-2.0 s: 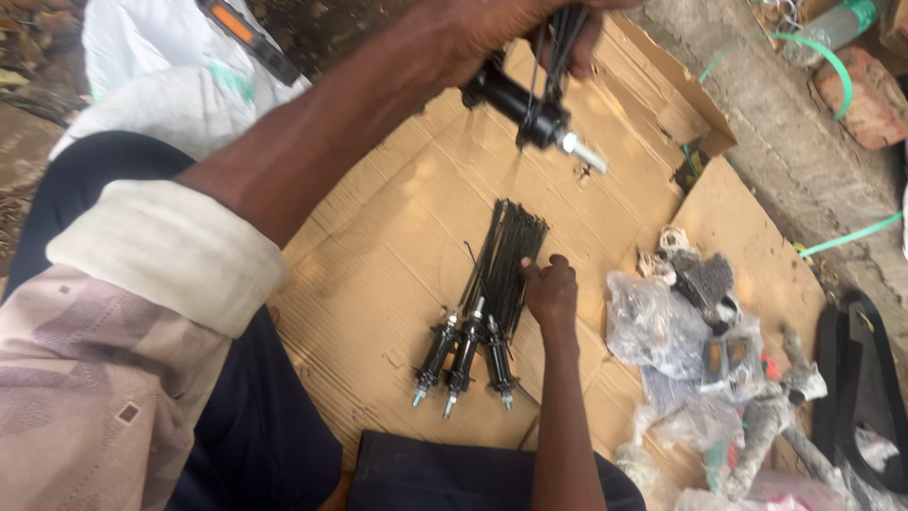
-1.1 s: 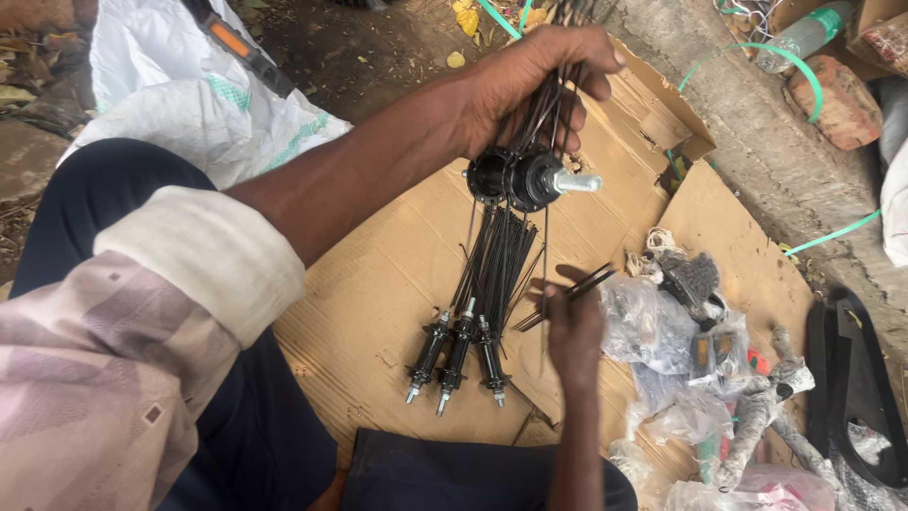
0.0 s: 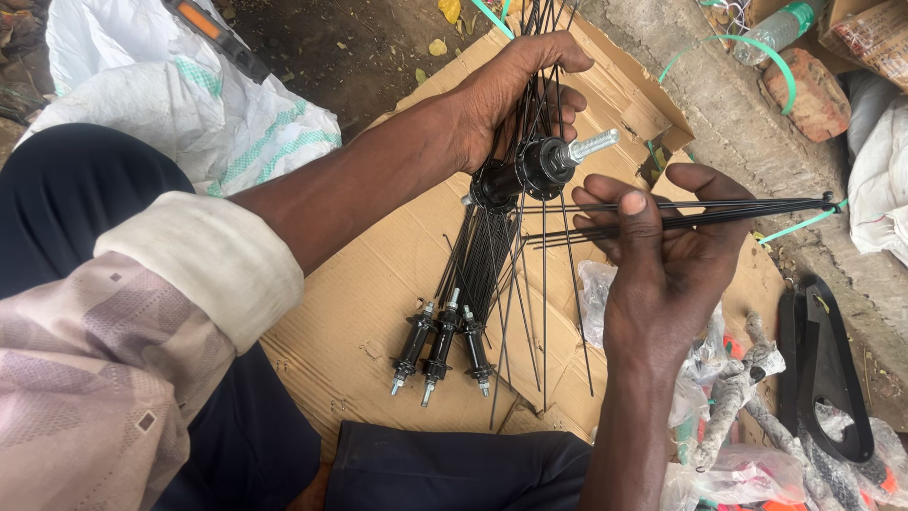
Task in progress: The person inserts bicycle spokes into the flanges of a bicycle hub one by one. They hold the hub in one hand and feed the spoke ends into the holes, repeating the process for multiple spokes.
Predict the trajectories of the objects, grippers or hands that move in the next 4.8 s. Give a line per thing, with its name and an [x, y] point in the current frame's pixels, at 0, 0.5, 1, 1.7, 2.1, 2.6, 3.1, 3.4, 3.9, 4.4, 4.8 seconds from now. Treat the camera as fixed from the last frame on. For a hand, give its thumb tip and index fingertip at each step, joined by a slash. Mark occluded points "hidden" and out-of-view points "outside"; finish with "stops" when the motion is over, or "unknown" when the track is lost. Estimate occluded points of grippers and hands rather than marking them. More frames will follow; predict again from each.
black bicycle hub with spokes: [524, 175] [528, 169] [532, 180] [538, 170] [547, 165] [551, 170] [565, 163] [566, 170] [565, 170] [570, 167] [572, 167]
bunch of black spokes: [678, 216] [719, 222] [753, 215] [801, 229] [762, 215] [750, 223] [783, 240] [762, 232] [717, 221] [686, 231] [642, 227]
left hand: [582, 62]/[578, 107] [595, 45]/[590, 86] [597, 55]/[592, 95] [582, 35]/[580, 60] [573, 30]/[575, 52] [573, 37]/[581, 55] [569, 25]/[585, 52] [578, 28]/[588, 63] [574, 32]/[585, 65] [564, 34]/[578, 63] [572, 31]/[584, 65]
right hand: [633, 193]/[681, 175] [677, 190]/[687, 184] [716, 175]/[740, 181] [735, 204]/[758, 182] [731, 181]/[781, 169] [722, 190]/[773, 196] [745, 204]/[765, 213] [749, 186]/[761, 199] [669, 199]/[695, 197] [651, 207]/[676, 216] [601, 218]/[604, 218]

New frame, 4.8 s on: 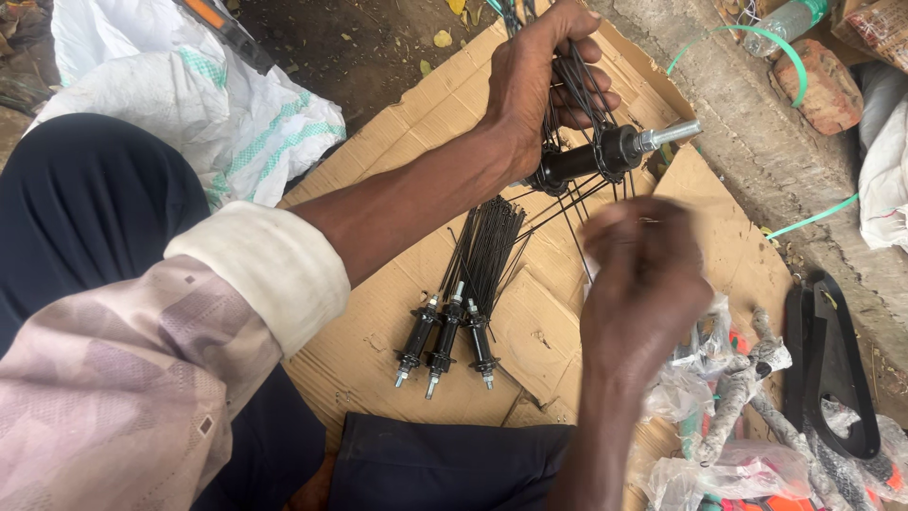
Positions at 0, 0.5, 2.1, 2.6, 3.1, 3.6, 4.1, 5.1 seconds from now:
black bicycle hub with spokes: [582, 160] [583, 166] [514, 124] [335, 145] [326, 140] [316, 134] stops
black bicycle hub with silver axle: [417, 338] [417, 338] [417, 338] [417, 338] [417, 338] [417, 338] [415, 344] [527, 210]
bunch of black spokes: [653, 221] [762, 248] hidden hidden hidden hidden hidden hidden
bunch of black spokes: hidden hidden hidden hidden hidden hidden [511, 267] [583, 283]
left hand: [583, 21]/[594, 56] [611, 22]/[617, 55] [630, 53]/[615, 29] [407, 124]/[383, 126] unknown
right hand: [611, 212]/[614, 212] [725, 202]/[754, 221] [440, 185]/[424, 166] [235, 231]/[273, 209] [308, 271]/[316, 285] [497, 265]/[533, 269] [511, 249]/[523, 250] [569, 265]/[584, 249]

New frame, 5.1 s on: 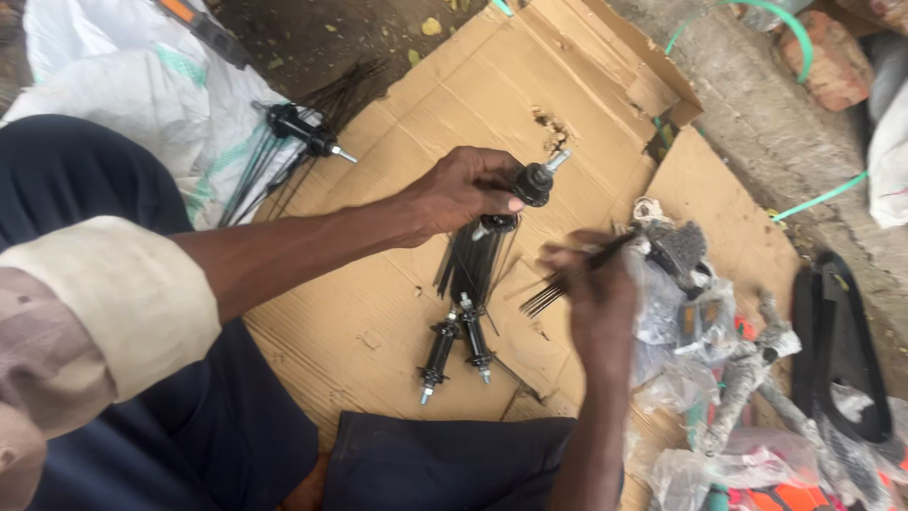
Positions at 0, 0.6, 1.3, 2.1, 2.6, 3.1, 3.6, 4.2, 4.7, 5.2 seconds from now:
black bicycle hub with silver axle: [516, 200] [529, 189] [546, 193] [548, 181] [557, 194] [559, 177] [563, 186] [568, 187] [575, 154] [581, 158]
bunch of black spokes: [582, 273] [724, 219] [666, 255] [767, 207] [698, 226] [764, 205] [766, 194] [655, 250] [766, 209] [712, 198]
left hand: [515, 211]/[530, 191] [527, 202]/[554, 182] [538, 206]/[570, 186] [547, 186]/[574, 179] [552, 201]/[578, 185] [555, 191]/[570, 164] [555, 198]/[574, 172] [562, 198]/[579, 171] [566, 165]/[582, 133] [573, 169]/[589, 136]
right hand: [566, 255]/[582, 239] [696, 181]/[730, 175] [662, 213]/[663, 207] [738, 176]/[786, 162] [679, 195]/[691, 174] [737, 166]/[772, 162] [726, 162]/[736, 167] [659, 191]/[658, 187] [715, 185]/[750, 170] [683, 168]/[715, 160]

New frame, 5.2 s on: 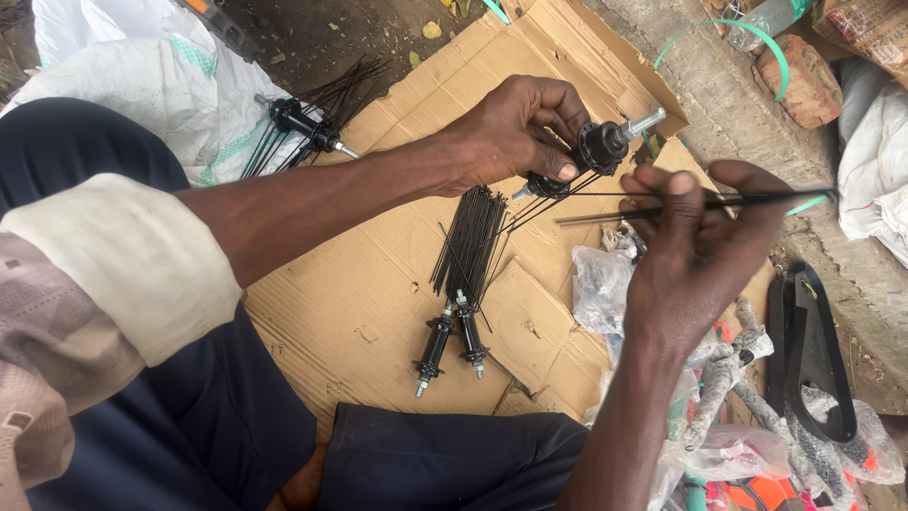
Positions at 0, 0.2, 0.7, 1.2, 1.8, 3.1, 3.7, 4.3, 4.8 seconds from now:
black bicycle hub with silver axle: [579, 162] [578, 161] [574, 163] [575, 166] [579, 170] [584, 136] [581, 169] [597, 168] [608, 183]
bunch of black spokes: [698, 203] [641, 243] [729, 206] [711, 205] [719, 194] hidden hidden hidden hidden
single black spoke: hidden hidden hidden hidden hidden [592, 260] [712, 209] hidden hidden
left hand: [568, 173]/[584, 142] [564, 171]/[583, 142] [563, 170]/[584, 143] [563, 173]/[584, 149] [567, 178]/[607, 153] [578, 144]/[625, 130] [578, 175]/[620, 167] [584, 175]/[637, 160] [596, 181]/[655, 168]
right hand: [673, 174]/[701, 168] [644, 204]/[645, 195] [722, 176]/[757, 178] [696, 180]/[725, 188] [707, 168]/[737, 171] [573, 251]/[570, 251] [670, 197]/[695, 201] [509, 230]/[619, 172] [499, 227]/[556, 172]

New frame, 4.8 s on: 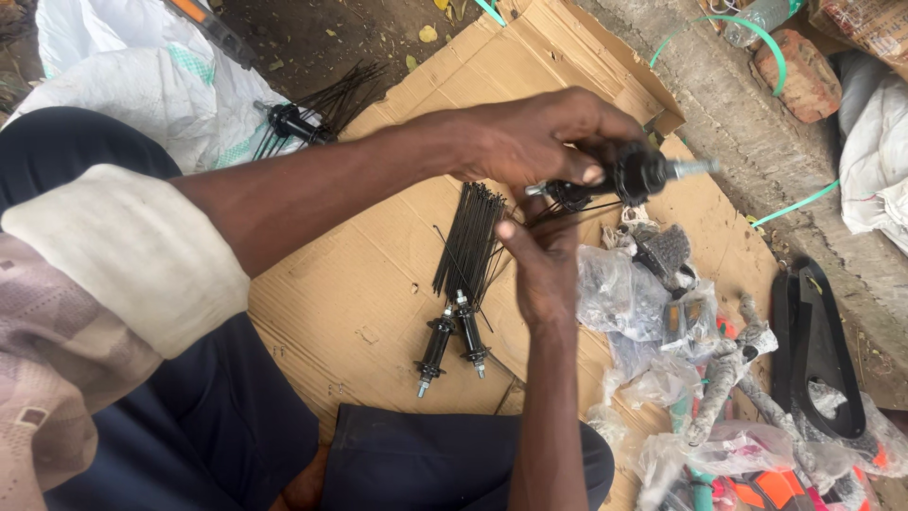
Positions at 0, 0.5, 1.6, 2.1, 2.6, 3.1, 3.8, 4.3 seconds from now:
black bicycle hub with silver axle: [606, 180] [603, 135] [551, 118] [566, 140] [564, 141] [567, 158] [571, 180] [571, 182]
bunch of black spokes: hidden hidden [544, 264] [562, 298] [573, 298] [708, 247] [728, 215] [654, 260]
left hand: [593, 178]/[652, 165] [598, 111]/[595, 134] [541, 138]/[572, 127] [558, 160]/[592, 142] [552, 165]/[585, 143] [555, 179]/[595, 159] [563, 200]/[595, 185] [563, 200]/[587, 191]
right hand: [498, 226]/[554, 171] [566, 245]/[599, 227] [532, 259]/[532, 259] [590, 279]/[604, 270] [568, 286]/[580, 276] [688, 229]/[719, 216] [700, 189]/[738, 183] [649, 234]/[653, 232]

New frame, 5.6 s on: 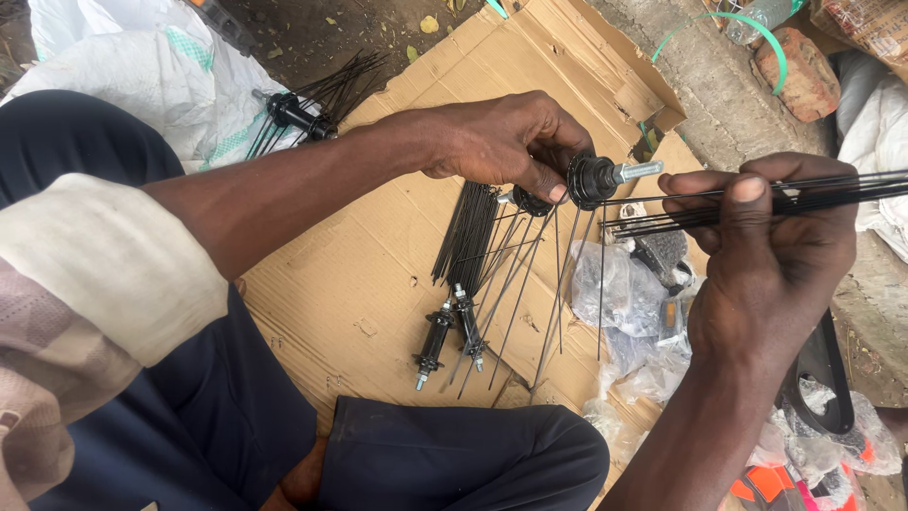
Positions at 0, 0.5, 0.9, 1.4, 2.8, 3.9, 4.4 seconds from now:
black bicycle hub with silver axle: [567, 186] [554, 171] [552, 168] [551, 171] [548, 193] [561, 152] [563, 154]
bunch of black spokes: [766, 200] [782, 224] [778, 206] [760, 212] [743, 212] [674, 211] [684, 213]
left hand: [560, 200]/[580, 194] [549, 192]/[566, 164] [545, 183]/[562, 156] [541, 183]/[559, 160] [531, 208]/[553, 185] [557, 170]/[569, 136] [559, 170]/[568, 138]
right hand: [733, 169]/[741, 170] [815, 186]/[853, 155] [789, 185]/[826, 183] [761, 192]/[803, 193] [713, 190]/[739, 180] [653, 193]/[676, 194] [655, 194]/[678, 197]

